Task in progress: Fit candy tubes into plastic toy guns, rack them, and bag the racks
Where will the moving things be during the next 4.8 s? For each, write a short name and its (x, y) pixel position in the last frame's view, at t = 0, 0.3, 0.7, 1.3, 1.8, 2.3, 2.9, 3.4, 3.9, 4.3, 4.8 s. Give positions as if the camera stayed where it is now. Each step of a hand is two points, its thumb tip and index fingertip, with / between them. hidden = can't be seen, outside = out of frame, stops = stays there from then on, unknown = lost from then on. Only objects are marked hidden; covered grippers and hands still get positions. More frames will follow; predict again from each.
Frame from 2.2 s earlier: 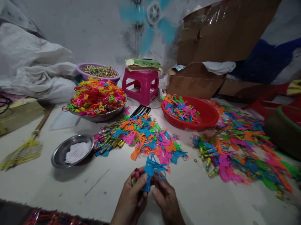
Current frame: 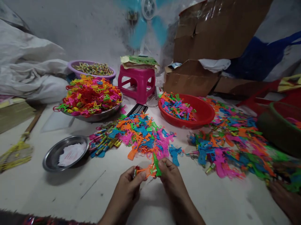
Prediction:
orange and green toy gun: (150, 169) (159, 187) (155, 174) (155, 175) (191, 156) (208, 151) stops
blue toy gun: (174, 154) (174, 154) (174, 154) (174, 154) (174, 154) (174, 154) (174, 154) (174, 154) (170, 154) (145, 194) (154, 164)
bunch of red-capped candy tubes: (135, 173) (143, 180) (142, 176) (141, 179) (181, 164) hidden hidden hidden hidden hidden hidden
bunch of yellow candy tubes: hidden hidden hidden hidden hidden hidden (149, 173) (129, 172) (126, 174) (133, 176) (136, 181)
left hand: (147, 169)/(146, 175) (148, 180)/(146, 185) (145, 174)/(145, 172) (145, 178)/(146, 175) (128, 159)/(131, 153) unknown
right hand: (160, 162)/(157, 167) (158, 182)/(154, 172) (154, 167)/(157, 170) (156, 170)/(158, 178) (184, 157)/(184, 160) (165, 177)/(160, 175) (149, 181)/(144, 171) (138, 184)/(136, 169) (166, 158)/(174, 145) (156, 180)/(153, 168) (157, 164)/(157, 171)

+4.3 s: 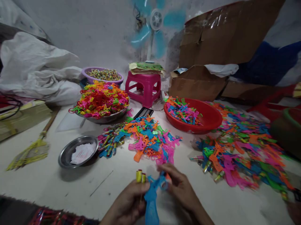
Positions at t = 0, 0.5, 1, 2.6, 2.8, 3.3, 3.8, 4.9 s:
blue toy gun: (153, 195) (161, 167) (162, 168) (167, 172) (161, 173) (187, 164) (209, 157) (209, 157)
orange and pink toy gun: (140, 151) (140, 151) (140, 151) (140, 151) (140, 151) (140, 155) (132, 155) (158, 181)
bunch of yellow candy tubes: (141, 177) (143, 183) (148, 185) (142, 184) (144, 186) (137, 165) (120, 160) (143, 180)
left hand: (151, 181)/(150, 188) (156, 183)/(150, 176) (159, 185)/(155, 180) (153, 182)/(152, 183) (156, 186)/(154, 179) (143, 166)/(145, 162) (130, 158)/(126, 166) (152, 185)/(147, 196)
right hand: (164, 182)/(160, 171) (163, 167)/(164, 175) (163, 172)/(164, 183) (164, 173)/(166, 182) (158, 173)/(161, 183) unknown

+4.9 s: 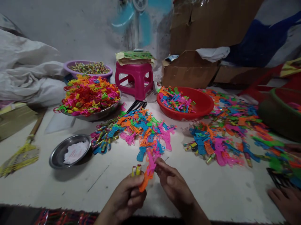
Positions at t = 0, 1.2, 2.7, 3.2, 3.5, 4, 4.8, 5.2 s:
orange and pink toy gun: (149, 170) (156, 164) (205, 154) (205, 154) (205, 154) (205, 154) (205, 154) hidden
blue and orange toy gun: (143, 152) (143, 152) (148, 152) (153, 158) (151, 157) (158, 179) (157, 162) (170, 152)
bunch of yellow candy tubes: (136, 171) (151, 183) (139, 154) (135, 170) (143, 169) (148, 176) (149, 170) (163, 170)
left hand: (145, 175)/(141, 185) (156, 180)/(157, 182) (143, 153)/(140, 161) (137, 158)/(141, 169) (150, 168)/(150, 168) (149, 176)/(147, 182) (149, 170)/(150, 171) (142, 166)/(143, 160)
right hand: (164, 179)/(154, 163) (161, 163)/(164, 158) (166, 157)/(164, 151) (162, 160)/(165, 164) (160, 159)/(162, 164) (159, 182)/(154, 168) (158, 161)/(158, 167) (175, 151)/(177, 158)

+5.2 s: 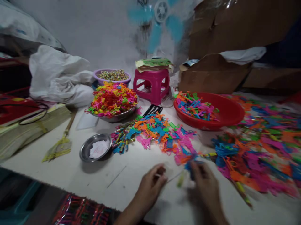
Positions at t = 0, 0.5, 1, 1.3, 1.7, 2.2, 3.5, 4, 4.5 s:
blue and orange toy gun: (189, 161) (223, 161) stops
pink and blue toy gun: hidden (182, 154) (182, 154) (182, 154) (182, 154) (177, 163) (174, 167) (169, 167) (184, 174)
bunch of yellow candy tubes: (181, 179) (217, 170) stops
bunch of blue and yellow candy tubes: hidden (118, 138) (129, 152) (157, 175) (166, 196) (152, 172) (155, 175) (156, 179) (169, 191)
left hand: (158, 170)/(159, 164) (127, 143)/(126, 140) (132, 147)/(130, 142) (156, 167)/(156, 167) (169, 206)/(172, 194) (163, 173)/(159, 169) (165, 176)/(159, 171) (166, 180)/(163, 175) (180, 193)/(180, 186)

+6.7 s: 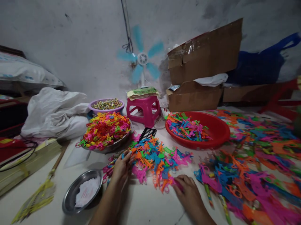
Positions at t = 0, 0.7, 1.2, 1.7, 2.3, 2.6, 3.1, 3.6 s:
pink toy gun: (177, 184) hidden hidden (170, 190) (178, 219) (177, 218) (209, 190) (217, 197)
pink and orange toy gun: hidden hidden hidden hidden (179, 193) (179, 193) (179, 193) (169, 198)
bunch of blue and yellow candy tubes: (124, 156) (136, 177) (138, 177) (146, 200) outside outside outside (143, 217)
left hand: (131, 153)/(128, 150) (141, 174)/(143, 176) (141, 171)/(144, 175) (152, 201)/(154, 194) outside outside outside/(163, 217) (152, 216)/(149, 206)
right hand: (174, 183)/(172, 180) (141, 138)/(138, 137) (138, 138)/(137, 135) (167, 198)/(170, 204) (176, 224)/outside outside (208, 203)/(208, 204) (171, 201)/(177, 205)

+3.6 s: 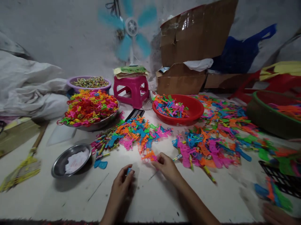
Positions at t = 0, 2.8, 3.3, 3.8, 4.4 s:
pink and orange toy gun: (150, 156) (196, 140) stops
bunch of multicolored candy tubes: hidden (112, 142) (124, 159) (121, 164) (132, 177)
left hand: (136, 169)/(134, 165) (118, 145)/(115, 142) (124, 162)/(124, 161) (110, 172)/(117, 165) (119, 183)/(125, 183)

